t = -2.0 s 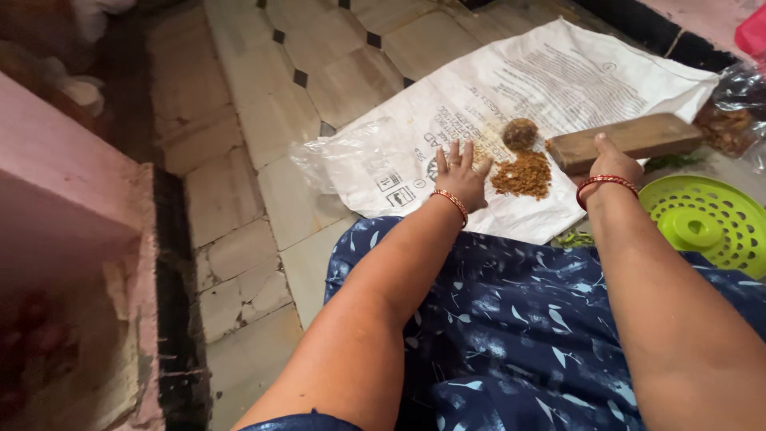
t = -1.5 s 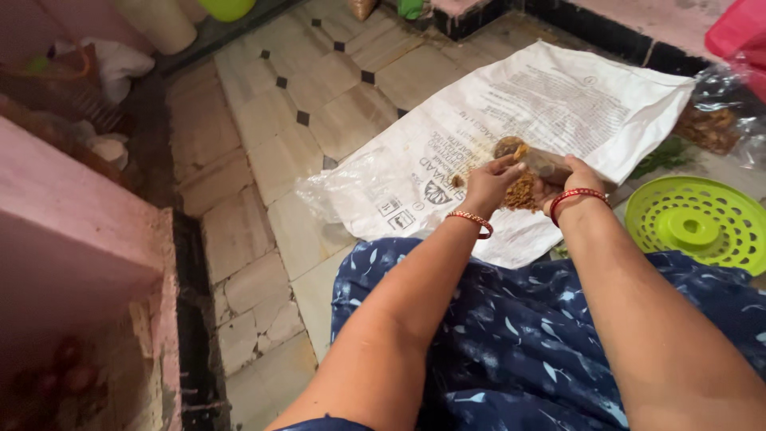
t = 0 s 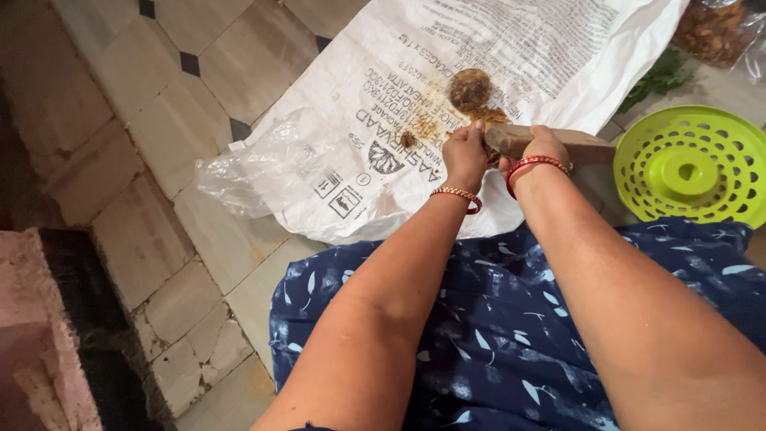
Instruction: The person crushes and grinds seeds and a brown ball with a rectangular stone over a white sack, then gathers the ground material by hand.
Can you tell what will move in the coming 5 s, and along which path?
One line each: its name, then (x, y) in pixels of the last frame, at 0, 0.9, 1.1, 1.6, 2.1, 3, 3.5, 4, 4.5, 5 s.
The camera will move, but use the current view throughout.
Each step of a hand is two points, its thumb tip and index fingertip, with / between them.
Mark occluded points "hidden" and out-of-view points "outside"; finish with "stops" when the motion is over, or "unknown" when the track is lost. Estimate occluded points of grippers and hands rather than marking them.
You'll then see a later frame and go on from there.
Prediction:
rectangular brown stone: (551, 142) (557, 120) (558, 121) (557, 122) (549, 123) (570, 139) stops
left hand: (478, 122)/(485, 134) (478, 130)/(468, 142) (476, 134)/(465, 141) (469, 133)/(476, 123) (484, 105)/(487, 117) (451, 131)/(458, 133) (452, 107)/(478, 105) (456, 117)/(475, 119) (443, 86)/(461, 89) (330, 130)/(295, 141)
right hand: (539, 124)/(530, 138) (557, 103)/(547, 118) (559, 103)/(550, 118) (555, 105)/(543, 120) (541, 108)/(531, 121) (554, 102)/(579, 100) (443, 123)/(437, 98) (440, 130)/(440, 122) (442, 127)/(447, 122) (467, 173)/(502, 129)

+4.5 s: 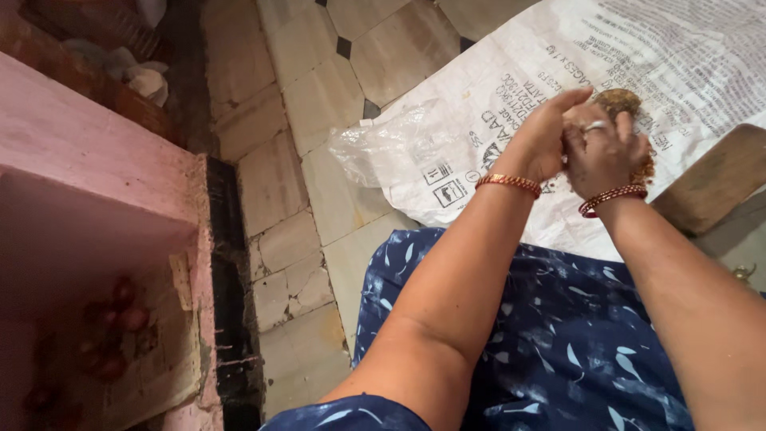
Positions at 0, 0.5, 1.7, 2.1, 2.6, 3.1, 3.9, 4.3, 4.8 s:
clear plastic bag: (385, 144) (386, 143) (466, 89) (465, 87) (457, 90) (446, 91) (453, 90) stops
crushed brown crumbs: (644, 168) (644, 168) (583, 148) (585, 156) (577, 142) (569, 163) (582, 147) (581, 163) (577, 147)
left hand: (581, 88)/(598, 96) (451, 114)/(415, 118) (504, 106)/(526, 79) (510, 118)/(534, 92) (515, 110)/(534, 80) (504, 103)/(515, 67) (497, 101)/(514, 67) stops
right hand: (566, 130)/(571, 128) (575, 185)/(628, 148) (589, 157)/(600, 151) (599, 141)/(601, 142) (518, 121)/(520, 128) (528, 94)/(520, 97) (556, 159)/(606, 136) (572, 145)/(612, 125) (552, 161)/(574, 138)

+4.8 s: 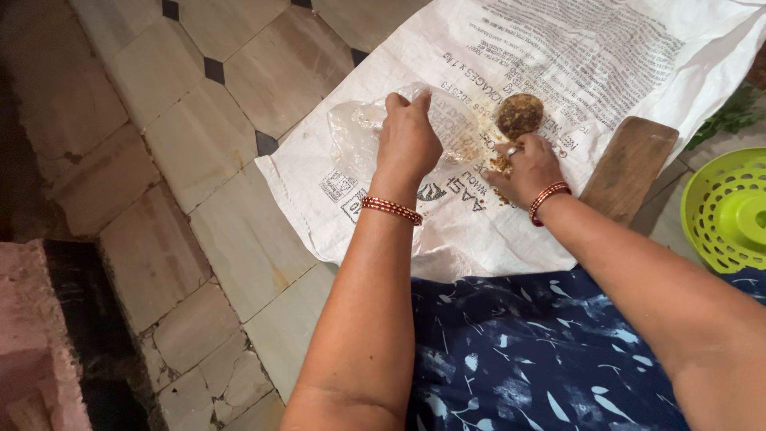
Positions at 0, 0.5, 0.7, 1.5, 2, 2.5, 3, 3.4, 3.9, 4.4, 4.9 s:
crushed brown crumbs: (507, 162) (503, 174) (503, 170) (521, 174) (503, 165) (511, 185) (511, 185) (505, 173) (506, 172) (502, 162) (506, 164)
left hand: (416, 131)/(425, 91) (418, 128)/(425, 92) (417, 129)/(428, 93) (417, 133)/(434, 96) (423, 133)/(434, 95) (438, 127)/(431, 99) (421, 126)/(427, 97) stops
right hand: (485, 175)/(501, 148) (481, 189)/(503, 152) (488, 193)/(492, 170) (527, 142)/(521, 140) (480, 104)/(471, 110) (451, 98)/(442, 104) (530, 152)/(543, 155) (489, 186)/(545, 156) (474, 231)/(469, 193) (474, 222)/(498, 169) (460, 204)/(484, 165)

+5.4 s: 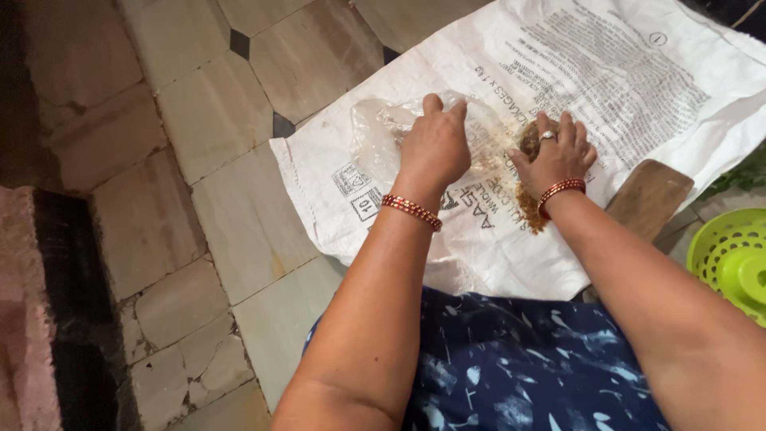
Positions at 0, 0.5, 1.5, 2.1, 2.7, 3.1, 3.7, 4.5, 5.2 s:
brown ball: (539, 139) (550, 134) (576, 136) stops
crushed brown crumbs: (529, 207) (529, 207) (525, 196) (522, 191) (518, 193) (513, 195) (523, 194) (540, 192) (530, 208)
right hand: (511, 156)/(542, 116) (551, 122)/(557, 112) (511, 172)/(523, 154) (516, 197)/(539, 171) (492, 203)/(546, 171) (493, 202)/(516, 167) (511, 189)/(522, 188) (544, 139)/(543, 147) (460, 107)/(451, 115)

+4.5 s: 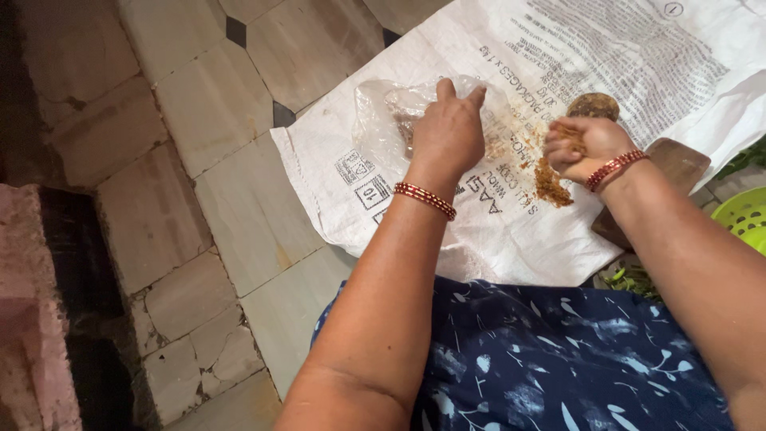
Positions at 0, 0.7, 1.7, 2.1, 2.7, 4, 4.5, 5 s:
crushed brown crumbs: (555, 174) (545, 189) (541, 172) (535, 171) (525, 172) (535, 190) stops
left hand: (459, 126)/(481, 87) (466, 114)/(461, 82) (462, 120)/(468, 86) (460, 124)/(468, 88) (465, 121)/(471, 87) (465, 121)/(471, 93) (466, 117)/(470, 84) (464, 118)/(468, 80)
right hand: (559, 119)/(558, 127) (471, 87)/(461, 96) (537, 176)/(559, 149) (516, 181)/(554, 138) (528, 182)/(524, 168) (519, 128)/(516, 123) (521, 106)/(518, 111) (548, 186)/(536, 179)

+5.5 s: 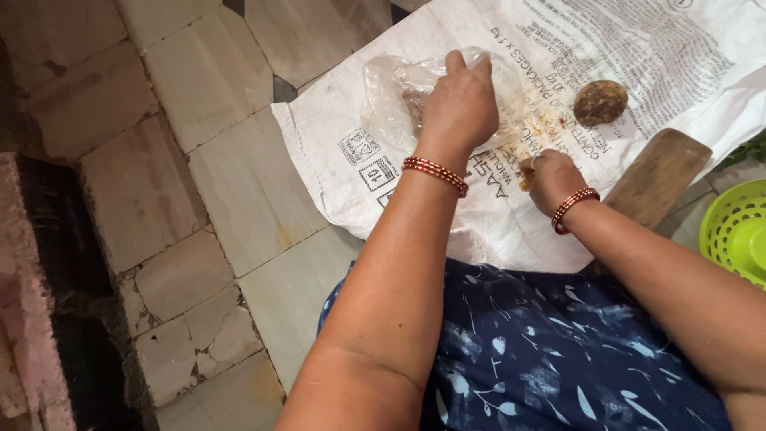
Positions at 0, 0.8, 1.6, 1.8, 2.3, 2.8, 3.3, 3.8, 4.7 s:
clear plastic bag: (409, 97) (412, 98) (409, 99) (408, 101) (430, 70) (284, 118) (293, 102) stops
crushed brown crumbs: (528, 175) (520, 181) (517, 190) (518, 149) (407, 138) (288, 127) (299, 123) stops
left hand: (474, 97)/(482, 60) (478, 100)/(484, 65) (474, 101)/(480, 70) (473, 100)/(479, 65) (425, 85)/(405, 39) (338, 68)/(287, 46) (576, 117)/(578, 124) (570, 91)/(575, 83) (527, 109)/(497, 99)
right hand: (543, 174)/(527, 165) (526, 199)/(523, 198) (526, 183)/(530, 185) (517, 140)/(513, 139) (512, 36)/(499, 53) (539, 157)/(542, 144) (606, 86)/(560, 118) (546, 114)/(524, 119) (631, 57)/(592, 69)

